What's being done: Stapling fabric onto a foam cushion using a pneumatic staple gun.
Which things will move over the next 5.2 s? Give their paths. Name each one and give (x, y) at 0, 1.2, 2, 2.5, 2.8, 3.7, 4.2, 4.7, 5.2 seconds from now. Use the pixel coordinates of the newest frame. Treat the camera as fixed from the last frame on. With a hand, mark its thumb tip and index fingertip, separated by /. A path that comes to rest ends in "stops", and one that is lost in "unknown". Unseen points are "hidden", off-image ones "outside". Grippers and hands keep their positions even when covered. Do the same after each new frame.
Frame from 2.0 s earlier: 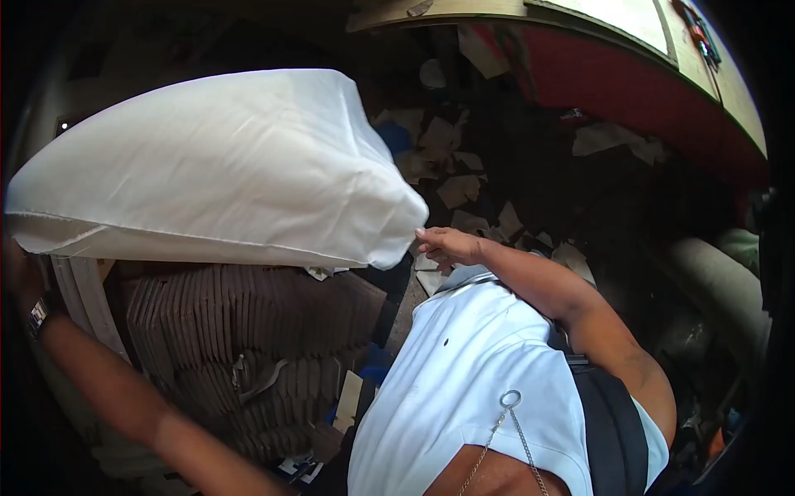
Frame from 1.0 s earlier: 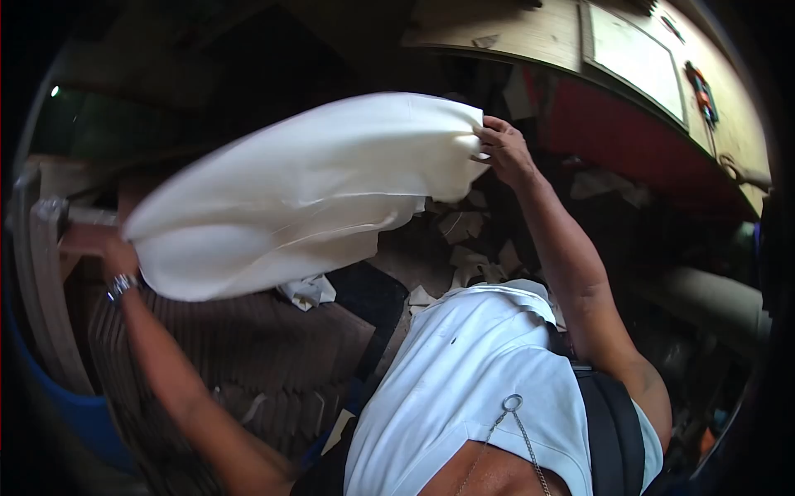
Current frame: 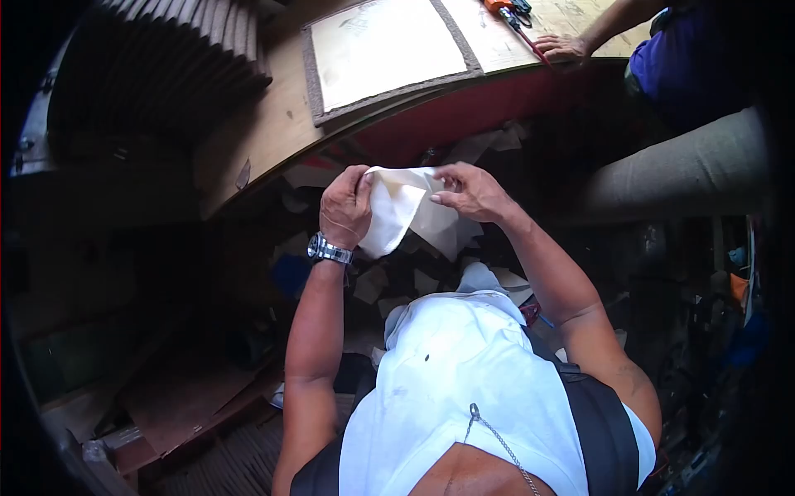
white fabric sheet: (404, 208) (414, 106) (424, 101) (453, 55) (411, 85) (403, 82) (397, 83) (405, 102) (391, 83)
left hand: (372, 178)/(371, 175) (403, 104)/(394, 85) (340, 130)/(332, 121) (341, 84)/(346, 81) (298, 83)/(296, 93) (314, 110)/(305, 123) (295, 117)/(290, 127) (281, 117)/(278, 120) (288, 103)/(282, 107)
right hand: (436, 196)/(439, 177) (407, 112)/(413, 71) (500, 72)/(491, 66) outside (447, 6)/(453, 12) (422, 8)/(430, 16) (415, 1)/(423, 10) outside (429, 5)/(427, 6)

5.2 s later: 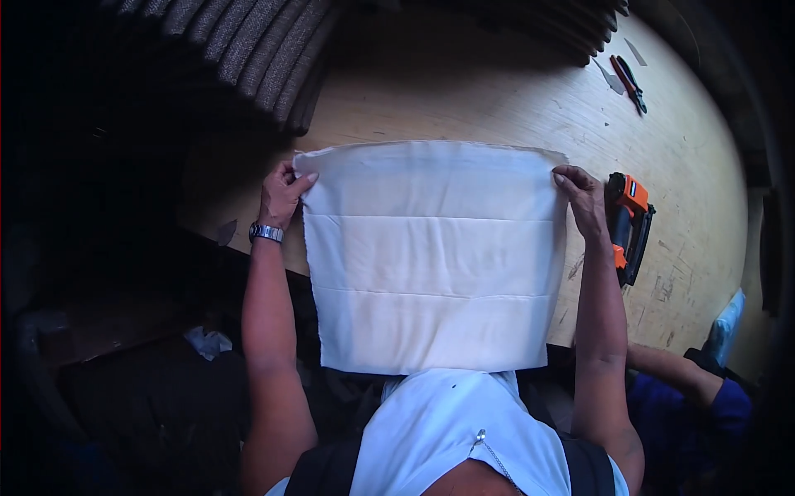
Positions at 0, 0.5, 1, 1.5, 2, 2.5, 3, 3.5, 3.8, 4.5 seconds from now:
white fabric sheet: (430, 254) (434, 257) (430, 256) (436, 270) (443, 260) (464, 266) (493, 271) (455, 274) (454, 269) (458, 268)
left hand: (311, 174)/(304, 165) (313, 189)/(314, 182) (312, 171)/(308, 154) (280, 201)/(285, 209) (314, 155)/(305, 145) (527, 160)/(529, 143) (526, 156)/(528, 159) (509, 168)/(508, 166) (516, 164)/(511, 154) (529, 169)/(528, 152)
right hand: (556, 173)/(554, 167) (554, 177)/(546, 169) (551, 169)/(548, 154) (575, 194)/(569, 198) (539, 166)/(539, 169) (536, 165)/(536, 165) (538, 159)/(525, 162) (608, 207)/(624, 210) (596, 212)/(623, 218) (660, 208)/(628, 222)

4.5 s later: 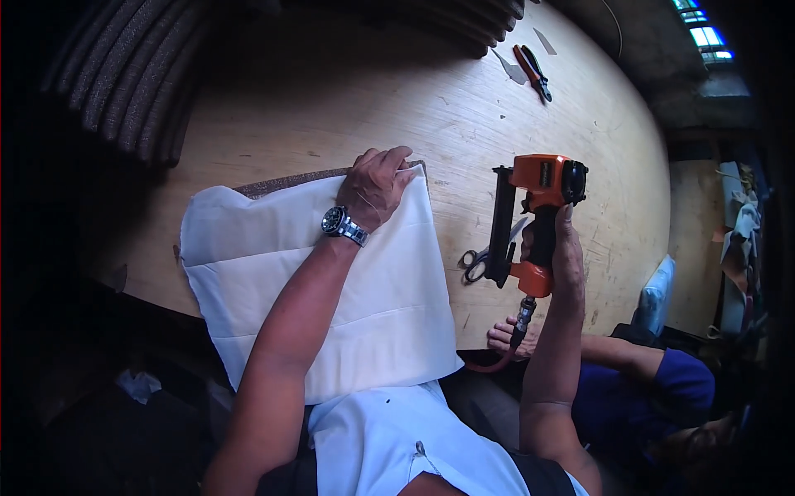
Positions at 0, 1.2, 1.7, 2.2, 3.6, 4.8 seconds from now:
white fabric sheet: (342, 291) (341, 292) (321, 280) (303, 286) (329, 277) (299, 309)
orange pneumatic staple gun: (537, 217) (527, 218) (549, 205) (539, 215) stops
left hand: (410, 175)/(409, 157) (412, 176)/(407, 145) (174, 213)/(175, 213) (174, 225)/(174, 214) (209, 173)/(207, 180) (256, 173)/(272, 152)
right hand: (567, 203)/(529, 219) (524, 208)/(516, 214) (536, 208)/(556, 206) (463, 156)/(477, 133) (353, 269)/(359, 230) (229, 194)/(237, 191)

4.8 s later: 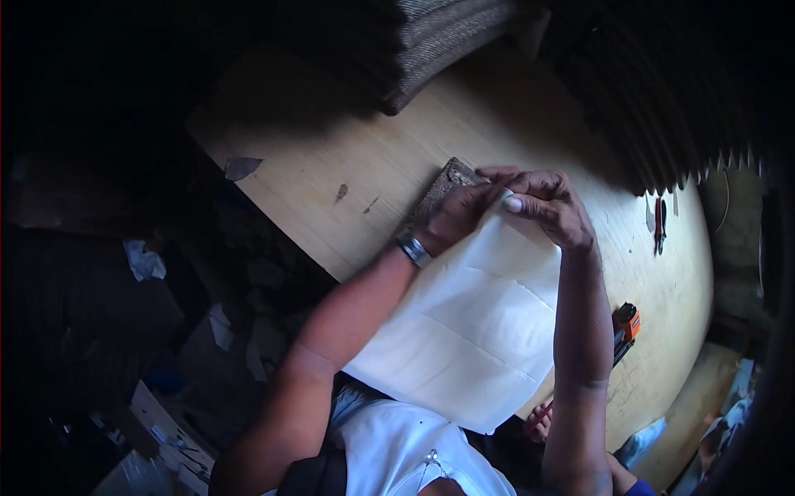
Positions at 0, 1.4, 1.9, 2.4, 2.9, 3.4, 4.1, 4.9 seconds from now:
white fabric sheet: (472, 322) (459, 307) (445, 301) (469, 303) (456, 304) (467, 321) (459, 291) (466, 261)
foam-edged cushion board: (466, 285) (466, 285) (466, 285) (466, 285) (466, 285) (466, 285) (466, 285) (476, 251)
orange pneumatic staple gun: (625, 331) (625, 331) (616, 339) (628, 349) (549, 259) (510, 212) (525, 264) (616, 371)
left hand: (496, 190)/(509, 181) (445, 170)/(432, 172) (432, 167)/(419, 165) (444, 169)/(434, 160) (451, 174)/(450, 162) (453, 175)/(451, 163) (446, 170)/(432, 162) (458, 387)/(478, 369)
right hand: (499, 200)/(491, 197) (618, 345)/(622, 334) (595, 343)/(609, 351) (617, 351)/(617, 355) (570, 286)/(551, 268) (544, 186)/(511, 224) (562, 251)/(521, 290) (614, 386)/(623, 363)

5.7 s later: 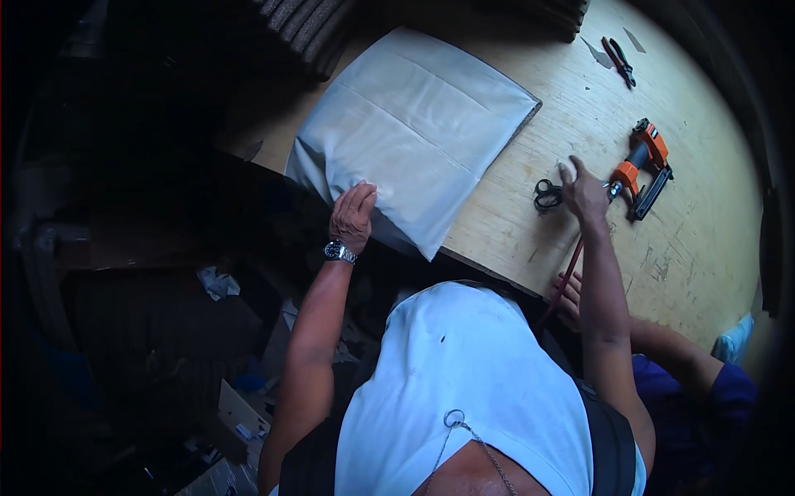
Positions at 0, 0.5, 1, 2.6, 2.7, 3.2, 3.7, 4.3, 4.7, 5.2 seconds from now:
white fabric sheet: (410, 136) (418, 149) (407, 152) (349, 190) (336, 191) (348, 161) (348, 161) (348, 161) (377, 144) (431, 131)
black-handled scissors: (559, 192) (540, 224) (526, 273) (377, 233) (370, 217) (320, 161) (383, 282) (433, 324) (551, 261) (567, 192)
white fabric offcut strip: hidden hidden hidden hidden hidden (375, 272) (272, 382) (279, 360) hidden hidden
left hand: (369, 207)/(377, 193) (463, 281)/(462, 283) (431, 250)/(438, 250) (385, 302)/(387, 302) (378, 303)/(378, 307) (374, 345)/(375, 347) (228, 423)/(232, 422) (368, 353)/(365, 347) (321, 156)/(303, 146) (376, 189)/(355, 171)
right hand: (567, 169)/(579, 159) (552, 251)/(562, 239) (533, 298)/(552, 293) (394, 255)/(433, 260) (388, 237)/(425, 238) (346, 180)/(358, 169) (416, 288)/(417, 270) (453, 355)/(476, 333) (528, 271)/(551, 283) (551, 227)/(568, 226)

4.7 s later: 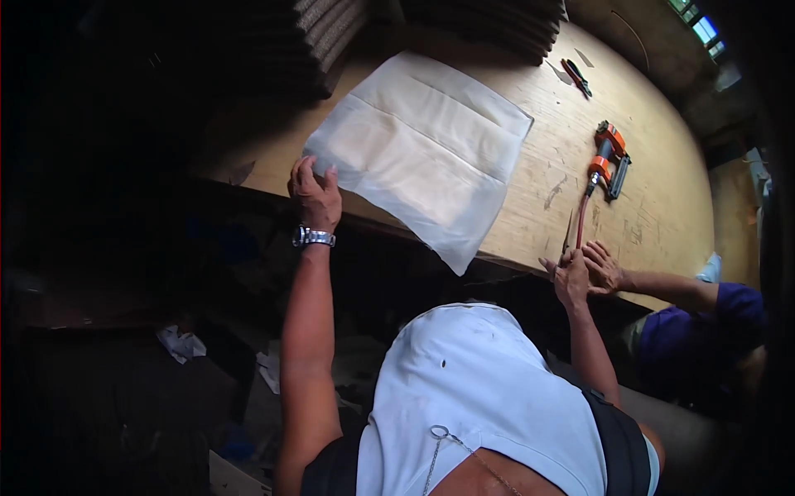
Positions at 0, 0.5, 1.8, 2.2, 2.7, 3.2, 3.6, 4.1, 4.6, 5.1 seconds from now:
white fabric sheet: (422, 151) (454, 143) (429, 163) (428, 142) (410, 146) (413, 152) (412, 146) (400, 147) (398, 150) (407, 151)
foam-edged cushion board: (422, 146) (437, 144) (435, 165) (429, 155) stops
black-handled scissors: (568, 242) (559, 189) (548, 197) stops
left hand: (335, 173)/(314, 162) (393, 206)/(368, 189) (332, 156)/(327, 160) (313, 162)/(293, 165) (322, 150)/(314, 151) (324, 159)/(322, 166) (318, 161)/(316, 164) (324, 153)/(322, 161) (335, 146)/(335, 139) (345, 142)/(330, 154)
right hand: (543, 259)/(565, 264) (548, 221)/(560, 218) (528, 223)/(533, 231) (476, 84)/(474, 75) (388, 111)/(379, 106) (373, 118)/(374, 116) (358, 132)/(362, 123) (343, 146)/(333, 141) (340, 132)/(340, 133) (335, 140)/(337, 145)

